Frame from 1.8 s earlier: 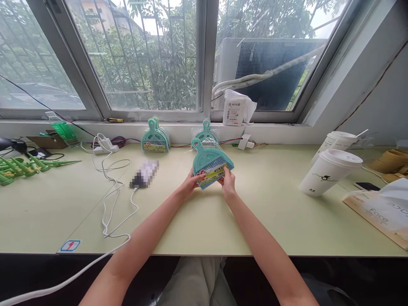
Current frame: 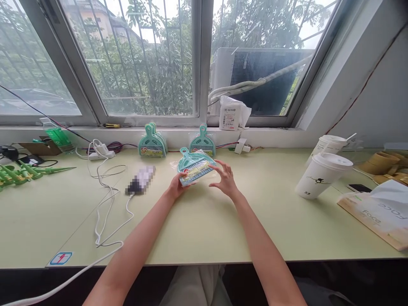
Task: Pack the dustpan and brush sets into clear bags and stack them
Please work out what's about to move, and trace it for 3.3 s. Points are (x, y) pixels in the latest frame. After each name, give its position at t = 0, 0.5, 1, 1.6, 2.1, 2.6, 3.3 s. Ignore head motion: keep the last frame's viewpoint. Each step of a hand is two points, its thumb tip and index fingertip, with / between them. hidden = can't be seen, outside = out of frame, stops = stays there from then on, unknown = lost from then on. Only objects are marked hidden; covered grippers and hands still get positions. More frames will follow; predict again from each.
teal dustpan and brush set in clear bag: (195, 167) (204, 173) (208, 170) (147, 143) stops
left hand: (187, 174)/(190, 172) (196, 181)/(200, 180) (199, 181)/(196, 177) (140, 152)/(134, 150) (141, 156)/(138, 155) (142, 152)/(132, 148) (151, 160)/(152, 157)
right hand: (209, 183)/(209, 168) (213, 178)/(217, 168) (216, 177)/(221, 171) (213, 178)/(210, 177) stops

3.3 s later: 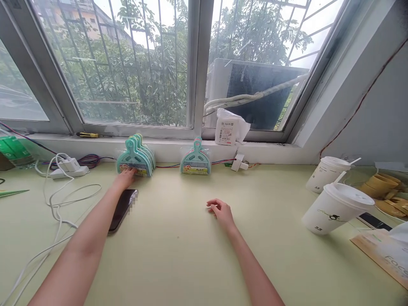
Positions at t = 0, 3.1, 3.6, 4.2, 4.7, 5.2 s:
right hand: (212, 205)/(207, 205) (216, 209)/(210, 207) (215, 210)/(209, 208) (213, 205)/(208, 201) (207, 168)/(210, 167) (212, 166)/(212, 164)

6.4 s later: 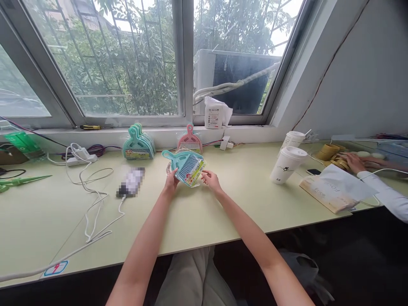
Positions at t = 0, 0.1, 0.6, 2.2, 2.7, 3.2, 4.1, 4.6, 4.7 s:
teal dustpan: (187, 167) (187, 166) (198, 169) (198, 175) (188, 176) (201, 179) (200, 174) (200, 174) (191, 174)
teal hand brush with blue bristles: (186, 165) (186, 165) (197, 168) (196, 173) (188, 175) (200, 178) (199, 174) (218, 167) (222, 165)
colorful paper label strip: (195, 173) (196, 172) (205, 171) (204, 174) (243, 166) stops
clear plastic bag: (187, 167) (187, 166) (197, 168) (143, 175) (143, 175) (143, 172) (142, 168) stops
left hand: (178, 168)/(173, 163) (179, 168)/(174, 161) (182, 167)/(185, 166) (191, 173)/(188, 169) (182, 170)/(184, 172) (173, 171)/(168, 164) (197, 170)/(201, 170) (187, 168)/(191, 170) (178, 169)/(182, 171)
right hand: (201, 172)/(201, 171) (201, 173)/(201, 170) (206, 169)/(211, 166) (207, 174)/(209, 171) (220, 166)/(216, 170) (210, 172)/(212, 174) (209, 171)/(212, 168) unknown

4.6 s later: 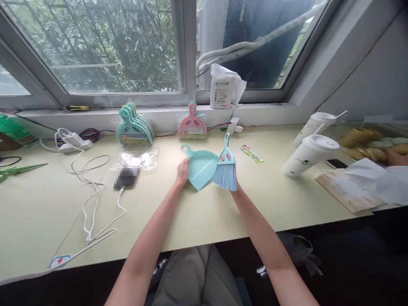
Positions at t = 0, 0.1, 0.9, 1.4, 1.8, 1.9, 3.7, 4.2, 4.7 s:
teal dustpan: (202, 167) (192, 166) (197, 171) (205, 174) (216, 171) (215, 171) (187, 159) (195, 162) (200, 162)
teal hand brush with blue bristles: (224, 163) (228, 161) (237, 175) (217, 173) (215, 172) (214, 171) (186, 158) (195, 161) (198, 161)
colorful paper label strip: (252, 154) (252, 154) (252, 154) (252, 154) (252, 154) (252, 154) (221, 175) (225, 155) (204, 168)
left hand: (188, 158)/(193, 160) (178, 158)/(183, 161) (180, 164)/(182, 167) (191, 168)/(193, 174) (202, 172)/(203, 172) (197, 173)/(203, 169) (176, 158)/(178, 158) (190, 163)/(189, 160) (196, 163)/(195, 159)

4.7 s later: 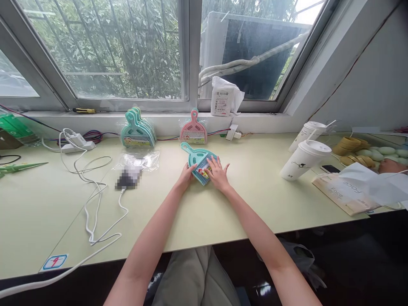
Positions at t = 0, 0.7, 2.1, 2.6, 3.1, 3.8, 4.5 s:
teal dustpan: (202, 164) (203, 164) (203, 165) (203, 164) (202, 164) (207, 161) (209, 170)
teal hand brush with blue bristles: (201, 162) (202, 162) (202, 162) (202, 162) (201, 161) (205, 160) (207, 168)
colorful paper label strip: (207, 170) (208, 168) (208, 168) (207, 167) (206, 167) (210, 166) (215, 171)
clear plastic bag: (139, 162) (139, 162) (139, 162) (139, 162) (139, 162) (152, 161) (172, 164)
left hand: (199, 164)/(197, 161) (199, 164)/(198, 162) (200, 169)/(197, 162) (197, 164)/(197, 163) (195, 164)/(196, 161) (168, 168)/(172, 166) (181, 171)/(183, 164)
right hand: (206, 167)/(206, 160) (218, 163)/(219, 162) (209, 168)/(212, 163) (209, 168)/(211, 164) (209, 168)/(210, 165) (213, 167)/(214, 164) (217, 171)/(218, 167)

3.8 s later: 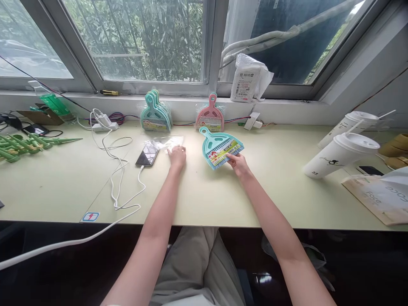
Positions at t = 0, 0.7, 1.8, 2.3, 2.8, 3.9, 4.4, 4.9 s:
teal dustpan: (221, 148) (222, 157) (218, 150) (217, 147) (218, 147) (225, 140) (203, 156) (213, 146)
teal hand brush with blue bristles: (219, 146) (221, 155) (216, 147) (216, 144) (217, 144) (223, 138) (202, 155) (212, 143)
colorful paper label strip: (224, 153) (228, 158) (221, 153) (221, 150) (222, 151) (228, 147) (212, 163) (218, 153)
clear plastic bag: (167, 144) (186, 148) (203, 129) (209, 130) (211, 130) (216, 139) (202, 152) (212, 146)
left hand: (182, 152)/(185, 150) (194, 156)/(196, 149) (202, 143)/(191, 131) (203, 146)/(202, 138) (208, 148)/(207, 140) (201, 142)/(216, 141) (191, 138)/(201, 134) (192, 142)/(209, 144)
right hand: (227, 154)/(228, 151) (231, 159)/(231, 155) (222, 154)/(225, 151) (224, 151)/(226, 149) (224, 151)/(226, 149) (230, 149)/(232, 146) (216, 160)/(213, 156) (222, 153)/(221, 149)

